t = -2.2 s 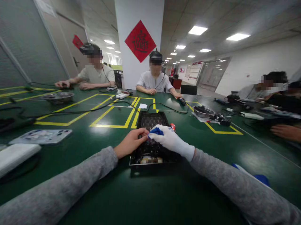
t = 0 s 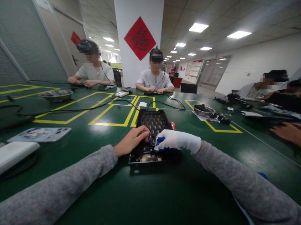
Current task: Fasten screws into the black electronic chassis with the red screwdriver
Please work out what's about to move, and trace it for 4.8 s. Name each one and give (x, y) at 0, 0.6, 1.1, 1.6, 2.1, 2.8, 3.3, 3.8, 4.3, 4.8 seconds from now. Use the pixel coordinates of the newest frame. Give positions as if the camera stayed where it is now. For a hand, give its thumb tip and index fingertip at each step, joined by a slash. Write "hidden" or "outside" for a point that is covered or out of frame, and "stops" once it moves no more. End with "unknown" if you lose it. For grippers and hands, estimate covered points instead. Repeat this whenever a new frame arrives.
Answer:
red and black screwdriver: (173, 126) (173, 126) (173, 126) (179, 131) (166, 106) (168, 110) (171, 113) (170, 112) stops
left hand: (149, 132)/(151, 136) (149, 132)/(150, 136) (150, 133)/(151, 136) (151, 134)/(147, 136) (163, 140)/(158, 140) (161, 142)/(160, 144) (162, 143)/(161, 144) (162, 145)/(162, 146) (161, 145)/(162, 146) (162, 143)/(161, 144)
right hand: (156, 150)/(158, 149) (156, 150)/(157, 148) (165, 119)/(169, 119) (175, 130)/(182, 133) (163, 115)/(163, 116) (168, 118)/(161, 118) (173, 118)/(163, 118) (169, 120)/(160, 120) stops

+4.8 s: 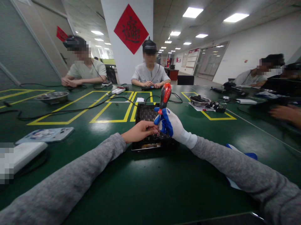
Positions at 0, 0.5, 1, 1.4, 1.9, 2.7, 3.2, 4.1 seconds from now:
red and black screwdriver: (164, 102) (164, 102) (162, 103) (164, 104) (163, 104) (164, 105) (165, 104) (172, 102)
left hand: (159, 132)/(159, 134) (159, 133)/(157, 134) (158, 134)/(158, 135) (158, 135)/(159, 136) (158, 134)/(159, 136) (156, 138)/(158, 135) (156, 137)/(157, 135) (157, 135)/(158, 130)
right hand: (165, 111)/(158, 112) (164, 111)/(157, 110) (164, 112)/(157, 111) (162, 112)/(160, 113) (165, 111)/(157, 111) (166, 111)/(158, 111) (167, 110)/(159, 110) (174, 108)/(166, 105)

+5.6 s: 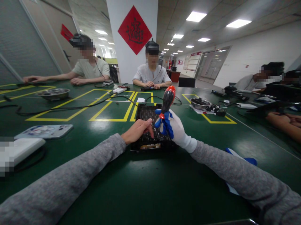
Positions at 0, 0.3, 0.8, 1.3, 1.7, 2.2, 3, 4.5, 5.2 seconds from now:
left hand: (151, 120)/(153, 138) (150, 119)/(154, 137) (150, 119)/(154, 138) (153, 121)/(154, 140) (153, 121)/(154, 140) (159, 136)/(157, 135) (159, 136)/(159, 136) stops

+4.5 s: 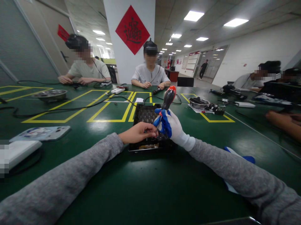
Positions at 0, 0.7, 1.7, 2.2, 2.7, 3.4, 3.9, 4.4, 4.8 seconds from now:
left hand: (157, 135)/(157, 136) (157, 135)/(157, 136) (157, 137)/(157, 136) (157, 137)/(155, 136) (157, 137)/(156, 136) (150, 137)/(156, 131) (147, 127)/(154, 119) (147, 125)/(151, 122) (149, 127)/(151, 123)
right hand: (166, 111)/(158, 111) (167, 110)/(159, 110) (166, 110)/(159, 110) (166, 110)/(160, 110) (166, 110)/(160, 110) (168, 109)/(163, 109) stops

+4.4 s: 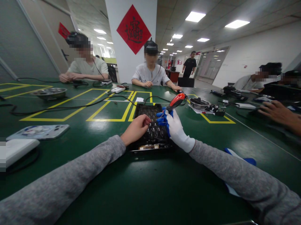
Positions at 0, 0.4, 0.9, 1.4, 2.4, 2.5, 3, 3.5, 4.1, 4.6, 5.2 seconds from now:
red and black screwdriver: (172, 106) (173, 105) (173, 104) (172, 104) (179, 102) (176, 104) (166, 107) (165, 108) (168, 105) stops
left hand: (147, 126)/(151, 123) (149, 128)/(151, 123) (150, 127)/(152, 123) (150, 128)/(152, 124) (154, 122)/(152, 127) (154, 124)/(154, 132) (156, 128)/(156, 141) (157, 129)/(157, 142) (155, 125)/(157, 139) (154, 123)/(154, 139) (158, 129)/(158, 135)
right hand: (167, 111)/(165, 110) (169, 110)/(165, 108) (168, 111)/(165, 108) (167, 111)/(164, 108) (176, 110)/(170, 109) (175, 110)/(168, 110) (166, 114)/(161, 114) (166, 114)/(161, 115) (168, 112)/(163, 113) stops

